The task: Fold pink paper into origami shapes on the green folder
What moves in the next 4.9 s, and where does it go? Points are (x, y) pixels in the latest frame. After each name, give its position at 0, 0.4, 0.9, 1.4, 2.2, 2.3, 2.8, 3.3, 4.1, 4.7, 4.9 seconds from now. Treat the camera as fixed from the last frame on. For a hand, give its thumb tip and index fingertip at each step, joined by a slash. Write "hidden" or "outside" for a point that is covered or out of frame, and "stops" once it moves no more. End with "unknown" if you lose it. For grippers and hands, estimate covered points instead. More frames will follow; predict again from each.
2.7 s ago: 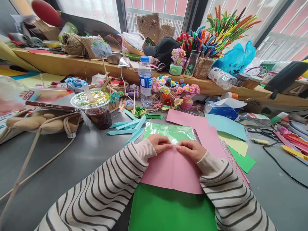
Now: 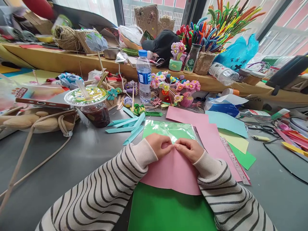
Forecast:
creased pink origami paper: (173, 169) (173, 168) (171, 164) (171, 149) (175, 169) (176, 169) (172, 168) (172, 166) (176, 168) (172, 162) (173, 163)
left hand: (173, 146)/(169, 148) (173, 145)/(169, 148) (170, 141)/(169, 145) (168, 129)/(169, 130) (171, 148)/(170, 148) (171, 148)/(169, 149) (171, 146)/(168, 147) (169, 146)/(167, 146) (172, 145)/(172, 145) (167, 140)/(165, 141) (167, 141)/(166, 142)
right hand: (175, 145)/(175, 150) (176, 143)/(176, 149) (180, 142)/(180, 147) (175, 138)/(173, 137) (174, 149)/(175, 152) (175, 148)/(174, 151) (180, 147)/(179, 149) (186, 141)/(184, 141) (179, 146)/(178, 148) (190, 142)/(189, 144) (188, 137)/(186, 139)

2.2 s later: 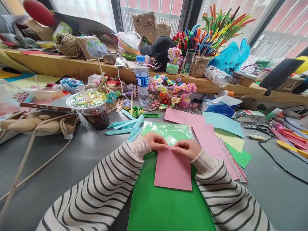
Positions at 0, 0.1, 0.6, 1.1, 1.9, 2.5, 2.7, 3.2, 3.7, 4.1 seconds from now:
creased pink origami paper: (173, 169) (173, 169) (170, 168) (170, 166) (173, 168) (170, 162) (171, 162) (177, 159) (173, 140) (171, 134)
left hand: (169, 148)/(168, 148) (169, 149)/(167, 149) (169, 147)/(167, 148) (167, 146)/(166, 147) (170, 145)/(170, 146) (164, 141)/(163, 142) (165, 142)/(164, 143) (163, 137)/(162, 140) (162, 130)/(162, 131) (168, 136)/(162, 117)
right hand: (172, 149)/(172, 152) (172, 149)/(172, 151) (177, 148)/(177, 149) (183, 141)/(182, 142) (176, 146)/(175, 149) (187, 142)/(187, 145) (185, 138)/(184, 139) (183, 141)/(183, 144) (187, 138)/(186, 138) (186, 136)/(186, 141)

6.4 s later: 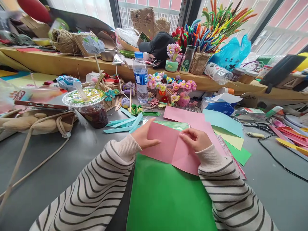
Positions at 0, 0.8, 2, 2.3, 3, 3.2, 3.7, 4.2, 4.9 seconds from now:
creased pink origami paper: (174, 148) (171, 164) (172, 167) stops
left hand: (162, 142)/(158, 119) (170, 143)/(169, 144) (172, 146)/(169, 146) (172, 145)/(169, 146) (171, 145)/(169, 146) (171, 145)/(169, 146) (172, 146)/(169, 147) stops
right hand: (180, 135)/(180, 135) (174, 142)/(172, 144) (173, 143)/(173, 146) stops

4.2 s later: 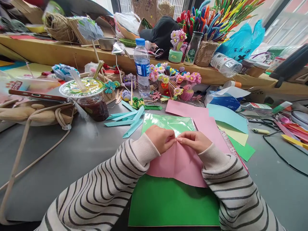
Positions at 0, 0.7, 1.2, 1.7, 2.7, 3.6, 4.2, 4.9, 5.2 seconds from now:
left hand: (175, 140)/(172, 141) (175, 140)/(173, 141) (176, 140)/(174, 141) (175, 140)/(173, 140) (175, 143)/(171, 141) (176, 148)/(170, 144) (177, 147)/(170, 145) (176, 147)/(171, 145) (175, 149)/(170, 145)
right hand: (177, 139)/(176, 142) (178, 138)/(176, 141) (178, 140)/(177, 143) (179, 141)/(176, 143) (177, 142)/(175, 145) (177, 145)/(176, 147) (177, 144)/(175, 147) (177, 146)/(176, 149) (178, 147)/(178, 150)

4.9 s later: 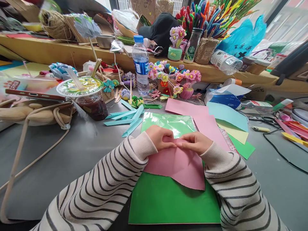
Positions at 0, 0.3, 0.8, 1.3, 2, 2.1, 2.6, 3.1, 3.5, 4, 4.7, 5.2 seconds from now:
creased pink origami paper: (174, 162) (174, 164) (178, 147) (175, 130) (175, 129) (175, 129) (175, 129) (175, 132) (175, 133) (176, 132) (177, 134) (178, 130)
left hand: (176, 145)/(171, 143) (175, 148)/(170, 144) (162, 132)/(160, 130) (156, 121)/(154, 119) (157, 122)/(155, 120) (157, 123)/(155, 121) (157, 122)/(155, 118) (158, 121)/(156, 120) (157, 120)/(156, 119) (157, 121)/(156, 119) (158, 122)/(159, 120) (161, 125)/(158, 123)
right hand: (176, 145)/(176, 147) (178, 146)/(177, 149) (185, 135)/(186, 135) (194, 125)/(194, 127) (193, 124)/(192, 126) (193, 123)/(194, 128) (194, 123)/(195, 127) (193, 124)/(194, 127) (192, 124)/(194, 129) (193, 124)/(194, 129) (193, 124)/(194, 128) (195, 123)/(196, 126)

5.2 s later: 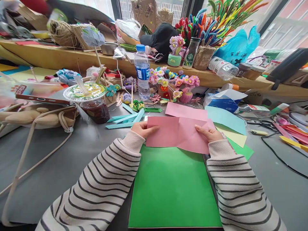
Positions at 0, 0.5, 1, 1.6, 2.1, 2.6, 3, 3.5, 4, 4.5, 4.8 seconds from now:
creased pink origami paper: (178, 133) (178, 134) (178, 134) (177, 133) (169, 140) (174, 144) (172, 155) (171, 167) (168, 161) (171, 163) (170, 164)
left hand: (161, 128)/(158, 126) (159, 125)/(157, 123) (158, 125)/(158, 123) (159, 129)/(156, 130) (165, 136)/(164, 135) (166, 138)/(165, 138) (166, 144)/(165, 144) (171, 144)/(169, 146) (167, 139)/(161, 141) (171, 142)/(167, 144) (171, 142)/(168, 143)

